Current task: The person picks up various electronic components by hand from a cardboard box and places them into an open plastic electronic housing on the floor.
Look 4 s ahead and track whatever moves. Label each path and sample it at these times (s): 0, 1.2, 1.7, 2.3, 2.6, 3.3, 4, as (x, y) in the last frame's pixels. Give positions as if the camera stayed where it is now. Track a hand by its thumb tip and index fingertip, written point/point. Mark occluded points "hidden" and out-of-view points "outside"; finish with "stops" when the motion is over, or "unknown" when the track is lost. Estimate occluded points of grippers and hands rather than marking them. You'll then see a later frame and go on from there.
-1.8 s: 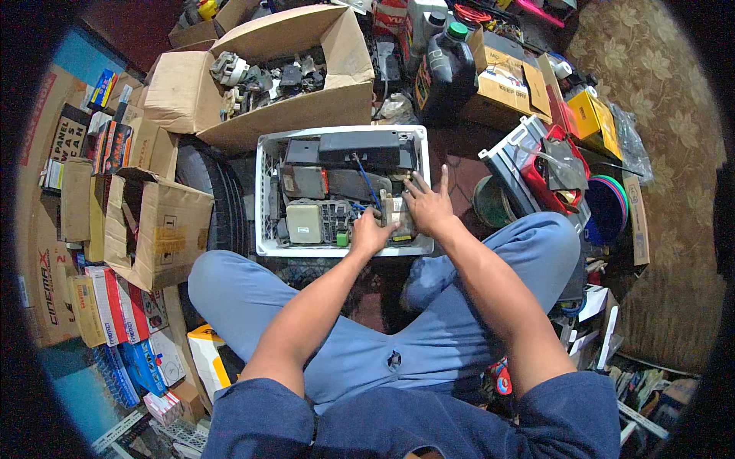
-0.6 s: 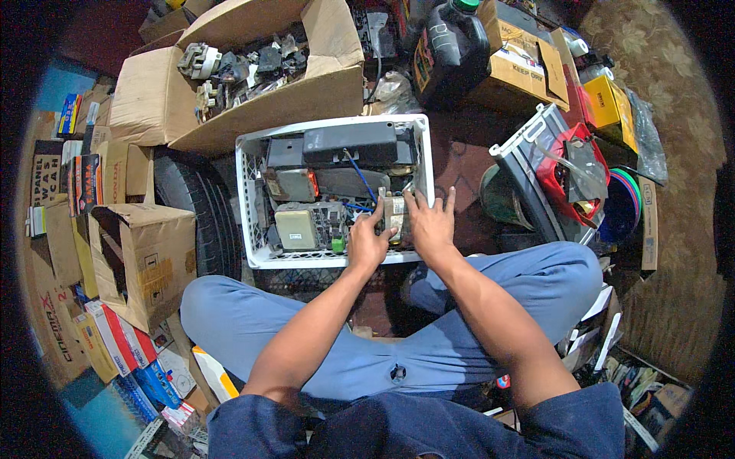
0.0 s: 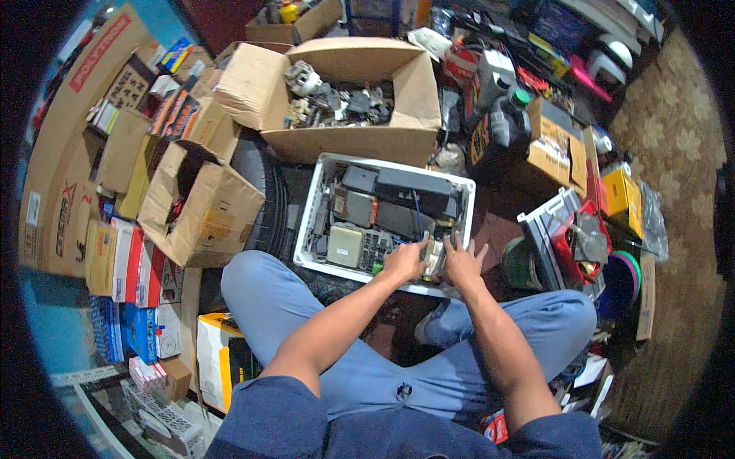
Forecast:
yellowish plastic latch actuator: (299, 112) (299, 112) (301, 115) (302, 106) (317, 96) (400, 141) (410, 195)
left hand: (427, 264)/(427, 240) (295, 135)/(289, 123) (294, 131)/(286, 117) (294, 134)/(283, 120) (316, 129)/(284, 99) (385, 142)/(381, 129) (399, 204)/(391, 196)
right hand: (451, 262)/(448, 237) (310, 131)/(316, 125) (302, 143)/(297, 122) (313, 111)/(312, 101) (333, 98)/(334, 96) (448, 117)/(421, 143) (439, 166)/(435, 191)

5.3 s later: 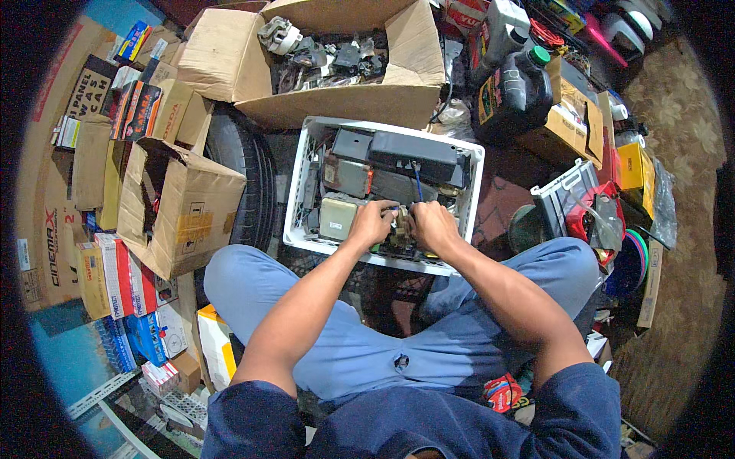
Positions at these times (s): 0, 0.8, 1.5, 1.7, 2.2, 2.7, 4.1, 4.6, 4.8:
left hand: (395, 212)/(395, 206) (396, 224)/(394, 208) (395, 220)/(390, 211) (400, 225)/(392, 217) (405, 216)/(393, 210) (402, 215)/(393, 206) (283, 116)/(271, 101) (302, 87)/(285, 86) (301, 85)/(291, 81)
right hand: (415, 224)/(420, 221) (420, 228)/(420, 223) (406, 230)/(412, 226) (412, 235)/(415, 230) (424, 218)/(423, 216) (428, 215)/(428, 213) (398, 116)/(395, 92) (328, 90)/(340, 83) (337, 87)/(345, 77)

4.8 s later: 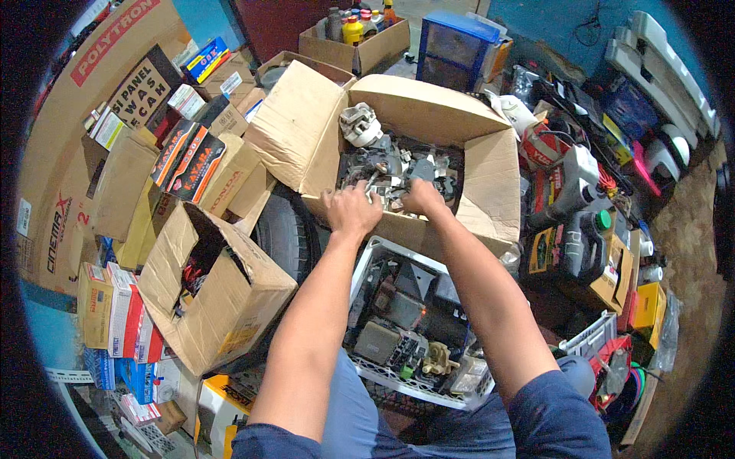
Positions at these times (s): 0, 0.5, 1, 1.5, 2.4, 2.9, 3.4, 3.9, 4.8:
dark gray car door handle: (385, 168) (373, 164) (374, 162) (383, 158) (499, 312) (496, 363) (477, 353) (457, 343) (439, 337)
left hand: (374, 194)/(364, 183) (369, 193)/(364, 177) (369, 197)/(362, 179) (381, 185)/(356, 152) (460, 245)/(429, 241) (465, 340)/(449, 329) (445, 341)/(448, 330) (437, 332)/(437, 322) (422, 327)/(417, 321)
right hand: (404, 200)/(413, 191) (386, 175)/(400, 171) (393, 165)/(397, 152) (411, 163)/(407, 148) (533, 279)/(525, 279) (519, 340)/(529, 325) (489, 344)/(499, 333) (469, 344)/(464, 327) (458, 337)/(452, 333)

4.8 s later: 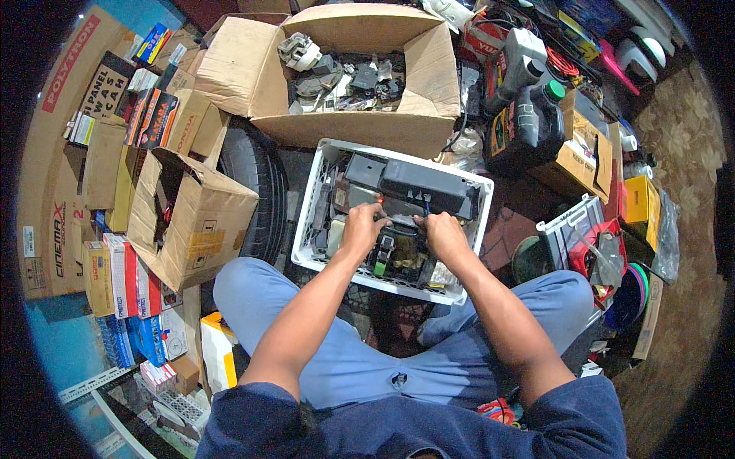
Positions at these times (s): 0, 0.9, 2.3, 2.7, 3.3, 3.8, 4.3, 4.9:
black actuator with cream bracket: (365, 78) (365, 78) (365, 78) (365, 78) (360, 81) (370, 71) (408, 92) (398, 167)
left hand: (389, 221)/(382, 215) (388, 232)/(372, 222) (343, 105)/(331, 94) (344, 87)/(333, 88) (344, 84)/(335, 92) (346, 76)/(338, 70) (400, 86)/(387, 68) (397, 147)/(379, 136)
right hand: (426, 226)/(421, 224) (421, 232)/(420, 228) (377, 106)/(387, 116) (374, 100)/(380, 88) (370, 98)/(364, 78) (373, 83)/(385, 68) (425, 75)/(409, 89) (435, 191)/(436, 179)

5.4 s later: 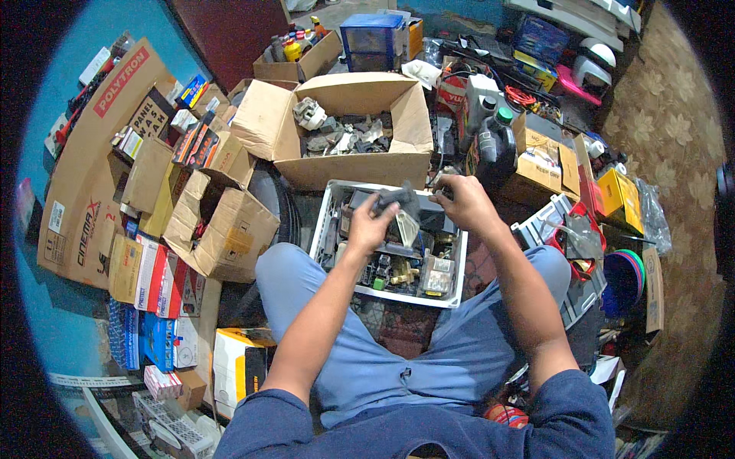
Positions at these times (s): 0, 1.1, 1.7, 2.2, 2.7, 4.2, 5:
black actuator with cream bracket: (401, 208) (346, 261) (346, 261) (343, 262) (342, 262) (340, 268) (334, 267)
left hand: (398, 204)/(385, 192) (341, 243)/(333, 245) (334, 251)/(330, 250) (331, 255)/(327, 254) (332, 258)/(324, 256) (345, 269)/(320, 260) (312, 279)/(314, 290)
right hand: (433, 198)/(437, 190) (360, 260)/(365, 249) (357, 266)/(362, 259) (354, 266)/(360, 258) (353, 264)/(364, 258) (352, 262)/(358, 250) (318, 257)/(318, 253)

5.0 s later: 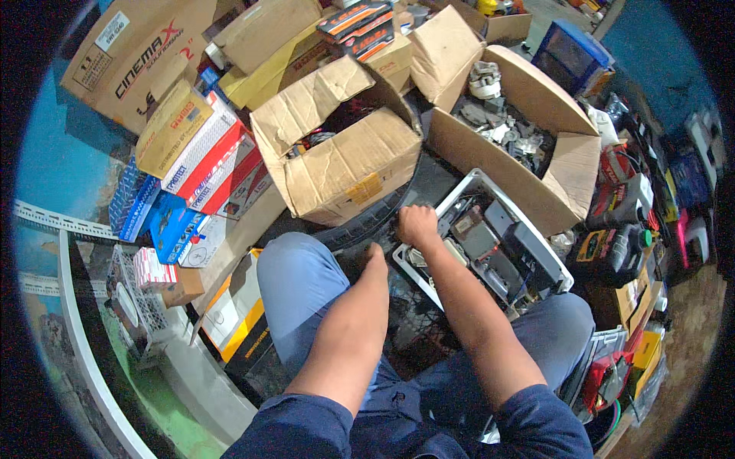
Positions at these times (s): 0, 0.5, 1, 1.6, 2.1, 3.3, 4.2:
small flat dark plastic piece: hidden hidden (398, 207) (459, 236) (459, 239) (497, 221) hidden
left hand: (380, 237)/(373, 245) (386, 239)/(379, 243) (393, 211)/(389, 207) (448, 230)/(445, 216) (451, 234)/(453, 221) (469, 226)/(469, 212) (545, 115)/(538, 100)
right hand: (407, 226)/(409, 221) (408, 225)/(408, 221) (421, 202)/(419, 195) (476, 244)/(485, 235) (463, 260)/(467, 242) (490, 231)/(492, 220) (599, 176)/(596, 166)

